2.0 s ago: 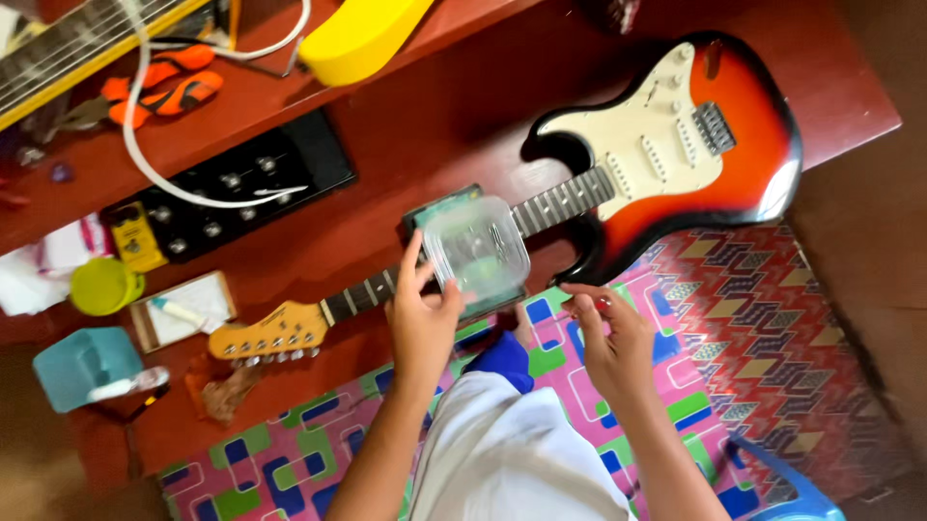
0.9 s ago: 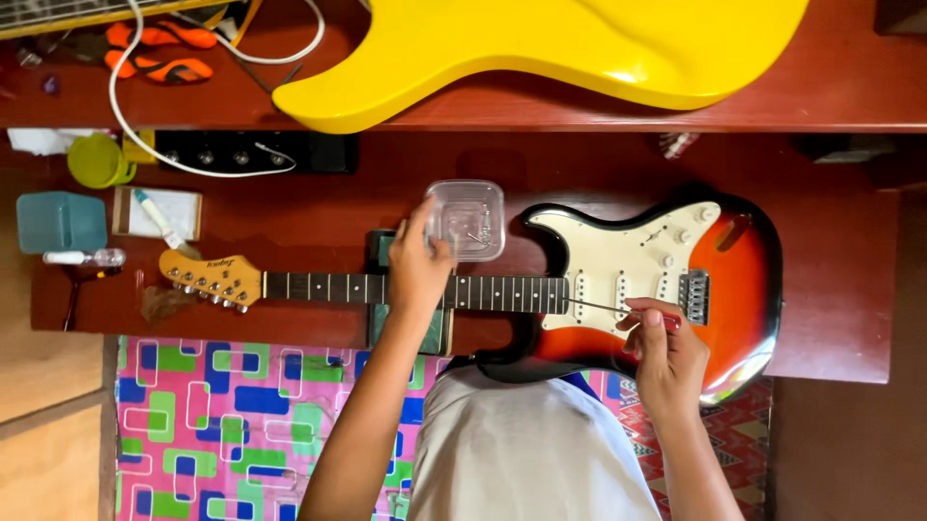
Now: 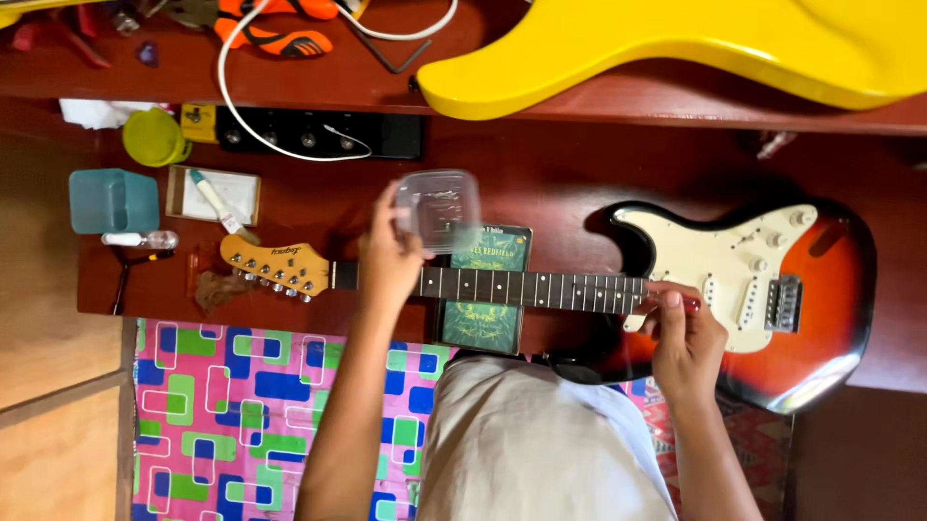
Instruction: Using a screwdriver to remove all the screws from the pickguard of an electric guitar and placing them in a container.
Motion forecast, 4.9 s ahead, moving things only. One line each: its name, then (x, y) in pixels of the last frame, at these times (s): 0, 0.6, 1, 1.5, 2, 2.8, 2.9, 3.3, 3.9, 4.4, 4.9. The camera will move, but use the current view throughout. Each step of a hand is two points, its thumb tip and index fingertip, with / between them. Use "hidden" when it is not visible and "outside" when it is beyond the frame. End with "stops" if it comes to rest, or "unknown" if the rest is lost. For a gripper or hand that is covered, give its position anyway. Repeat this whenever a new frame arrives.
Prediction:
clear plastic container: (439, 211) (580, 226) (580, 235) (570, 241) (567, 238) (562, 221) (557, 204) (546, 197) stops
red-handled screwdriver: (666, 301) (683, 245) (634, 238) hidden hidden hidden hidden hidden hidden (548, 300) (549, 298)
stack of books with green cover: (484, 287) (484, 287) (484, 287) (484, 287) (484, 287) (486, 277) (487, 278) (486, 278) (487, 278) (485, 277) (447, 270)
left hand: (411, 241)/(395, 181) (540, 252)/(548, 189) (546, 263)/(540, 210) (531, 323)/(447, 299) (520, 323)/(446, 299) (526, 322)/(447, 298) (526, 322)/(447, 300) (529, 320)/(448, 299) (526, 323)/(449, 299) (524, 322)/(445, 298) (486, 319)/(405, 294)
right hand: (675, 292)/(648, 288) (666, 237)/(646, 252) (615, 235)/(622, 227) (602, 241)/(610, 231) (600, 237)/(605, 223) (594, 222)/(605, 196) (587, 203)/(601, 185) (570, 206)/(604, 169) (563, 204)/(625, 172) (538, 317)/(553, 281) (545, 315)/(554, 278)

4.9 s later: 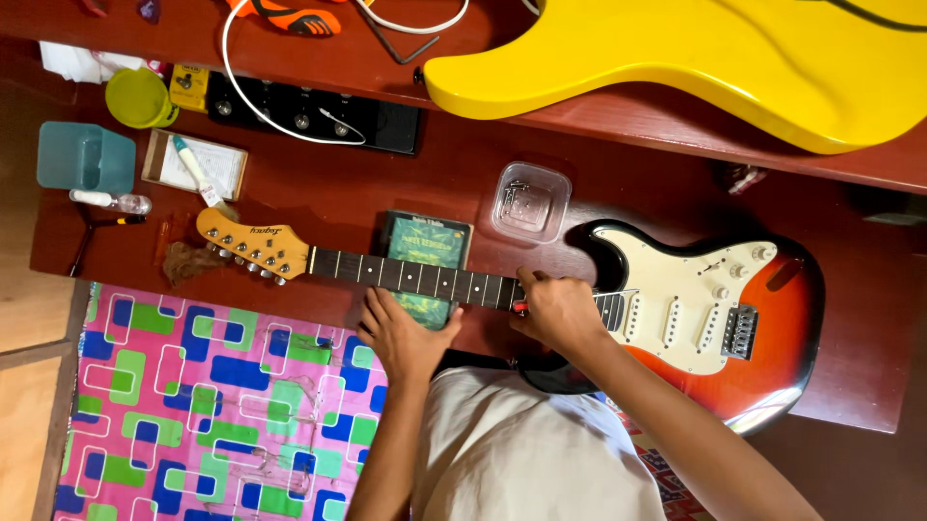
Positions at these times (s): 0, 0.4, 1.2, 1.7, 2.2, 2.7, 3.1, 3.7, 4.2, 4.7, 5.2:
clear plastic container: (530, 203) (530, 203) (514, 235) stops
red-handled screwdriver: (521, 305) (538, 287) (535, 266) (793, 404) (850, 401) (817, 393) (812, 400) (826, 398) (833, 379) (803, 393) (898, 425)
red sunburst electric guitar: (653, 318) (653, 319) (653, 319) (653, 319) (653, 319) (653, 319) (653, 319) (653, 319) (657, 321) (645, 326) (670, 333)
left hand: (458, 320)/(380, 288) (454, 319)/(371, 288) (491, 340)/(403, 285) (659, 356)/(665, 345) (738, 387)/(749, 379) (742, 372)/(744, 368) (738, 373)/(740, 370) (741, 388)/(739, 366) (605, 394)/(592, 330) (589, 398)/(582, 335) (648, 413)/(612, 350)
right hand: (516, 322)/(528, 287) (518, 298)/(534, 259) (531, 277)/(531, 271) (821, 365)/(770, 368) (869, 387)/(814, 391) (805, 370)/(793, 388) (797, 374)/(788, 392) (809, 372)/(803, 378) (797, 367)/(827, 361) (761, 377)/(796, 379) (891, 405)/(854, 395)

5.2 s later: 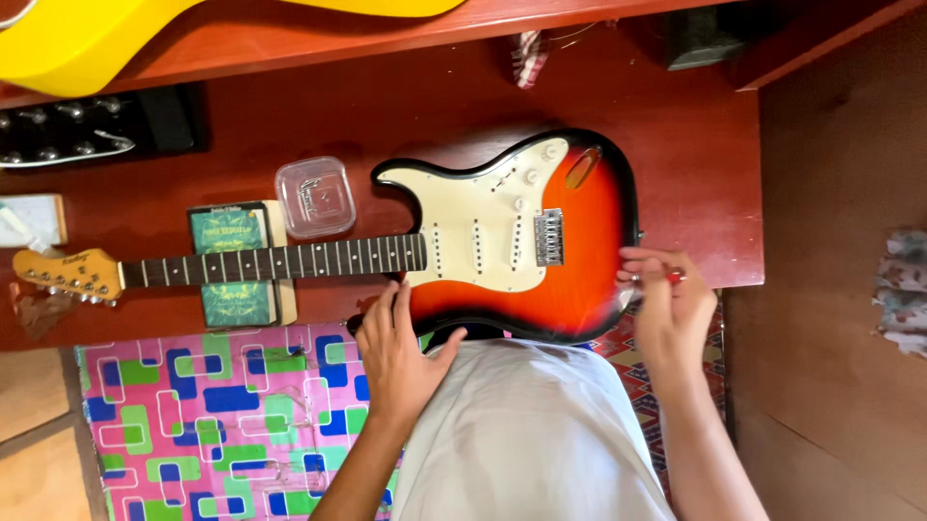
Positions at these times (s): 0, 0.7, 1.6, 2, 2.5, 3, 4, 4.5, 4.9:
red-handled screwdriver: (666, 276) (587, 286) (571, 284) (561, 278) (579, 277) (569, 263) (565, 271) (569, 268) (575, 268)
left hand: (464, 334)/(405, 283) (539, 278)/(539, 279) (575, 287)/(595, 272) (585, 292)/(574, 266) (580, 285)/(595, 273) (580, 272)/(589, 255) (578, 287)/(588, 258) (577, 281)/(585, 262) (582, 284)/(600, 264)
right hand: (653, 258)/(628, 258) (578, 272)/(574, 285) (567, 283)/(568, 268) (567, 294)/(566, 273) (563, 286)/(569, 269) (566, 281)/(581, 232) (568, 279)/(567, 250) (575, 278)/(581, 257) (576, 278)/(584, 255)

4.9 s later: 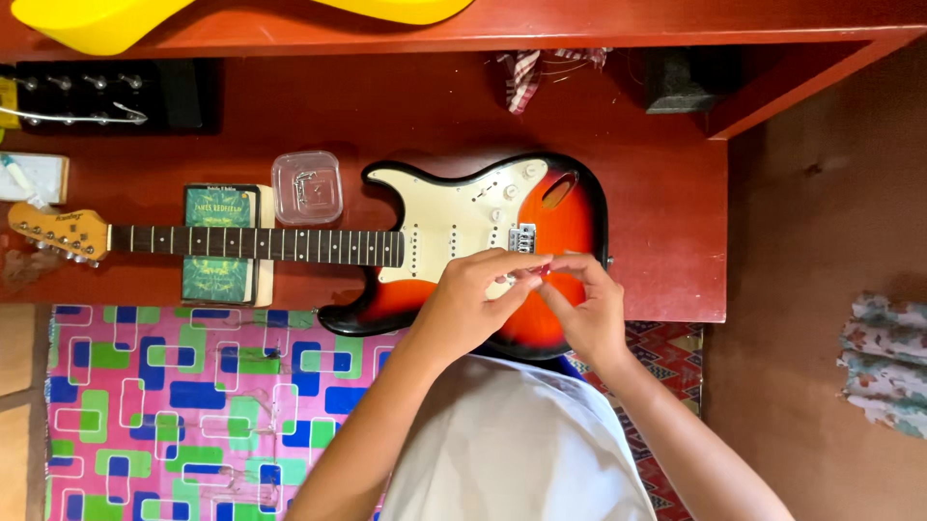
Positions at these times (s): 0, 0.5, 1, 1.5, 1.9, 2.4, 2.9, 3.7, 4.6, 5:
red-handled screwdriver: (536, 271) (539, 261) (531, 279) (522, 270) (535, 267) (531, 269) (580, 259) (412, 216) (342, 160) (339, 163)
left hand: (536, 281)/(554, 262) (543, 266)/(555, 252) (541, 290)/(538, 271) (558, 289)/(543, 255) (507, 269)/(507, 260) (509, 290)/(506, 287) (500, 279)/(499, 276) (307, 206)/(301, 202) (368, 180)/(372, 181) (363, 172)/(369, 180)
right hand: (539, 285)/(549, 263) (539, 277)/(548, 258) (523, 287)/(527, 271) (526, 282)/(526, 263) (524, 277)/(526, 252) (525, 280)/(524, 243) (573, 267)/(578, 240) (405, 217)/(410, 203) (337, 161)/(343, 152) (333, 167)/(338, 156)

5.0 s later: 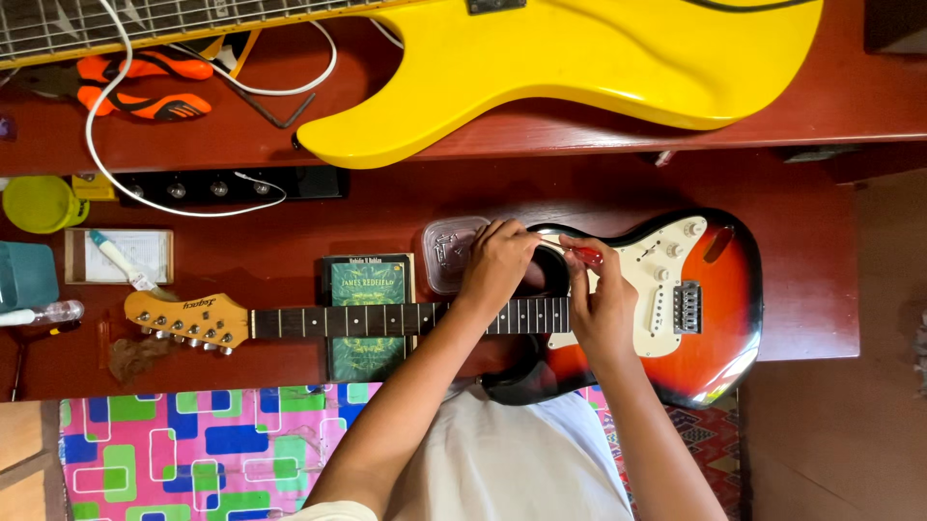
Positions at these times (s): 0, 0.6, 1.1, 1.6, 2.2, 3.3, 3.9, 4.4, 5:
red-handled screwdriver: (579, 253) (570, 235) (579, 234) (578, 235) (574, 243) (568, 242) (580, 239) stops
left hand: (539, 240)/(540, 246) (533, 221)/(557, 206) (536, 243)/(539, 241) (535, 241)/(539, 241) (586, 251)/(604, 231) (589, 249)/(602, 226) (605, 249)/(613, 215) (588, 251)/(598, 230) (599, 253)/(596, 227)
right hand: (571, 256)/(577, 245) (562, 239)/(563, 231) (573, 238)/(572, 228) (572, 240)/(571, 228) (569, 249)/(568, 234) (565, 242)/(573, 229) (566, 242)/(571, 223) (570, 246)/(591, 209) (564, 245)/(573, 229)

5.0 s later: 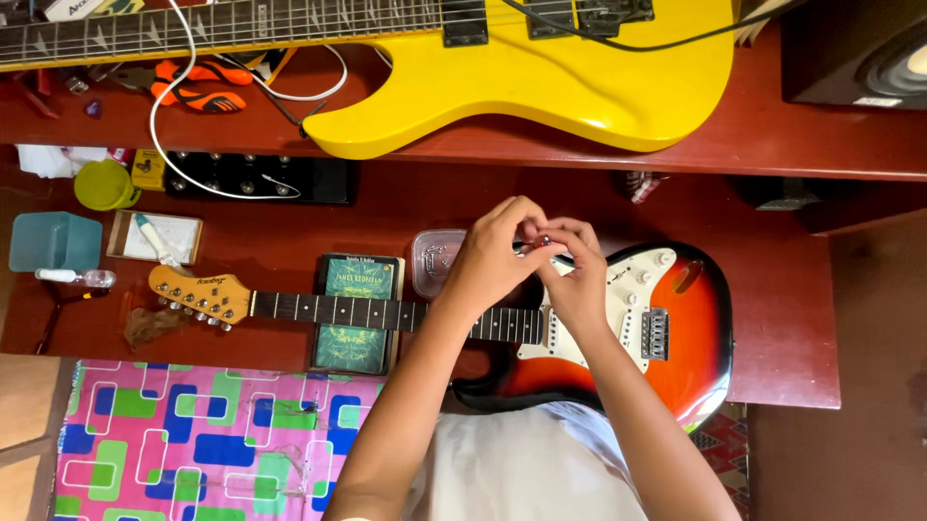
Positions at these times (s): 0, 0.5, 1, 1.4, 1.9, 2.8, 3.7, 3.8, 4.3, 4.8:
red-handled screwdriver: (539, 242) (538, 246) (542, 235) (546, 235) (528, 239) (546, 244) (600, 306) (605, 319) (577, 370) (573, 370)
left hand: (552, 251)/(548, 226) (550, 252)/(557, 235) (544, 245)/(543, 227) (549, 244)/(556, 223) (545, 247)/(543, 230) (515, 260)/(517, 259) (436, 274)/(437, 275) (437, 276)/(438, 274) (512, 357)/(517, 353) (516, 357)/(524, 350)
right hand: (530, 250)/(536, 234) (533, 250)/(552, 212) (530, 249)/(543, 230) (537, 247)/(548, 231) (530, 249)/(537, 236) (529, 244)/(530, 235) (603, 300)/(590, 297) (606, 310)/(592, 310) (570, 364)/(568, 363) (555, 367)/(559, 363)

